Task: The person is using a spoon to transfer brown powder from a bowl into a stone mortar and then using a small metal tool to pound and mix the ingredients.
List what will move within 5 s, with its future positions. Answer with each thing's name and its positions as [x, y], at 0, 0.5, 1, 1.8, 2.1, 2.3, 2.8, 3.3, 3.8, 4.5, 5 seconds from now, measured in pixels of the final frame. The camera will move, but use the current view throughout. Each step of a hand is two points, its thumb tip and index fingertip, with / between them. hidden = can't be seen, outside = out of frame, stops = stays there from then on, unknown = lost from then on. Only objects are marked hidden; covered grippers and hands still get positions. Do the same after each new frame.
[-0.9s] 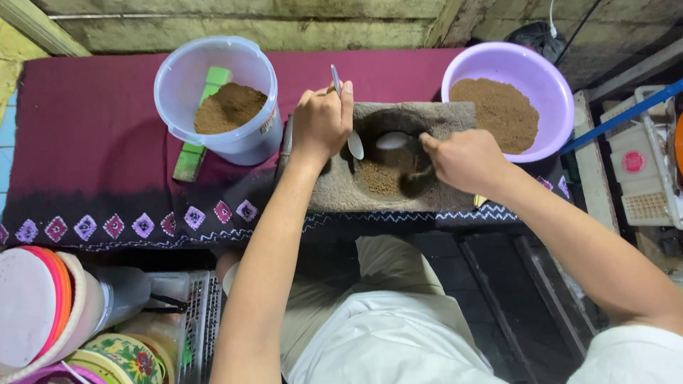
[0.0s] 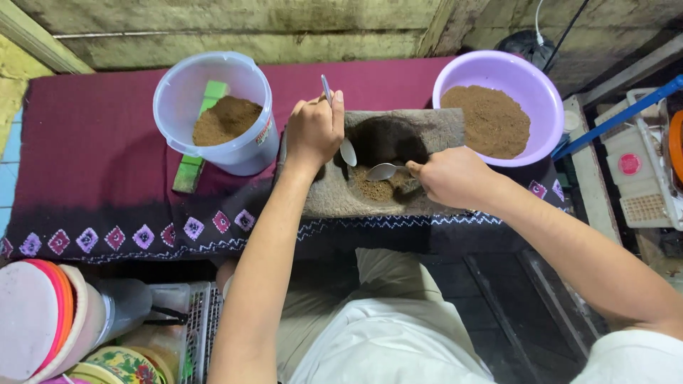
small metal spoon: [341, 132] [343, 132] [364, 151] [395, 179] [386, 199] [390, 174] [394, 174] [383, 170] [375, 185] [380, 180] [375, 184]
large metal spoon: [401, 169] [409, 165] [410, 75] [408, 80] stops
left hand: [341, 96]/[337, 124] [342, 93]/[339, 123] [373, 130]/[352, 136] [403, 175]/[392, 181] [391, 200]/[394, 192] [397, 171]/[396, 157] [397, 169]/[391, 171] [379, 168]/[393, 153] [359, 190]/[391, 173] [370, 184]/[396, 169] [366, 187]/[394, 170]
right hand: [432, 183]/[424, 171] [441, 176]/[428, 162] [423, 83]/[428, 97] [420, 86]/[426, 99] [419, 87]/[426, 99] [420, 87]/[426, 100] [418, 86]/[426, 98] [418, 87]/[426, 100] stops

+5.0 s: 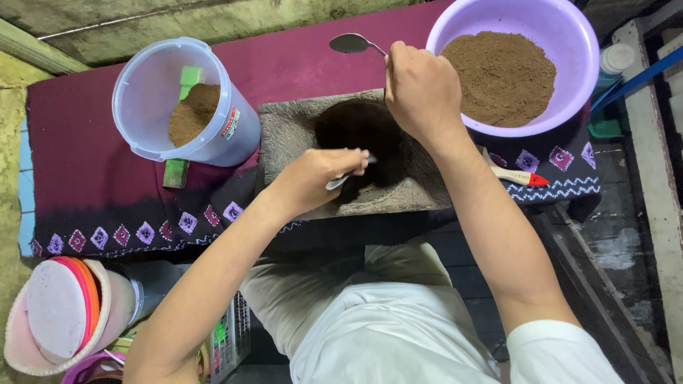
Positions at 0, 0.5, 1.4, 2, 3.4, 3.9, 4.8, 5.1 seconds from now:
small metal spoon: [348, 175] [346, 185] [347, 180] [344, 179] [344, 185] [341, 181] [328, 176] [305, 157]
left hand: [340, 177]/[368, 157] [334, 190]/[366, 172] [333, 184]/[353, 183] [330, 184]/[356, 170] [332, 188]/[353, 185] [326, 187]/[351, 180] [324, 169]/[323, 176] [312, 151]/[314, 153]

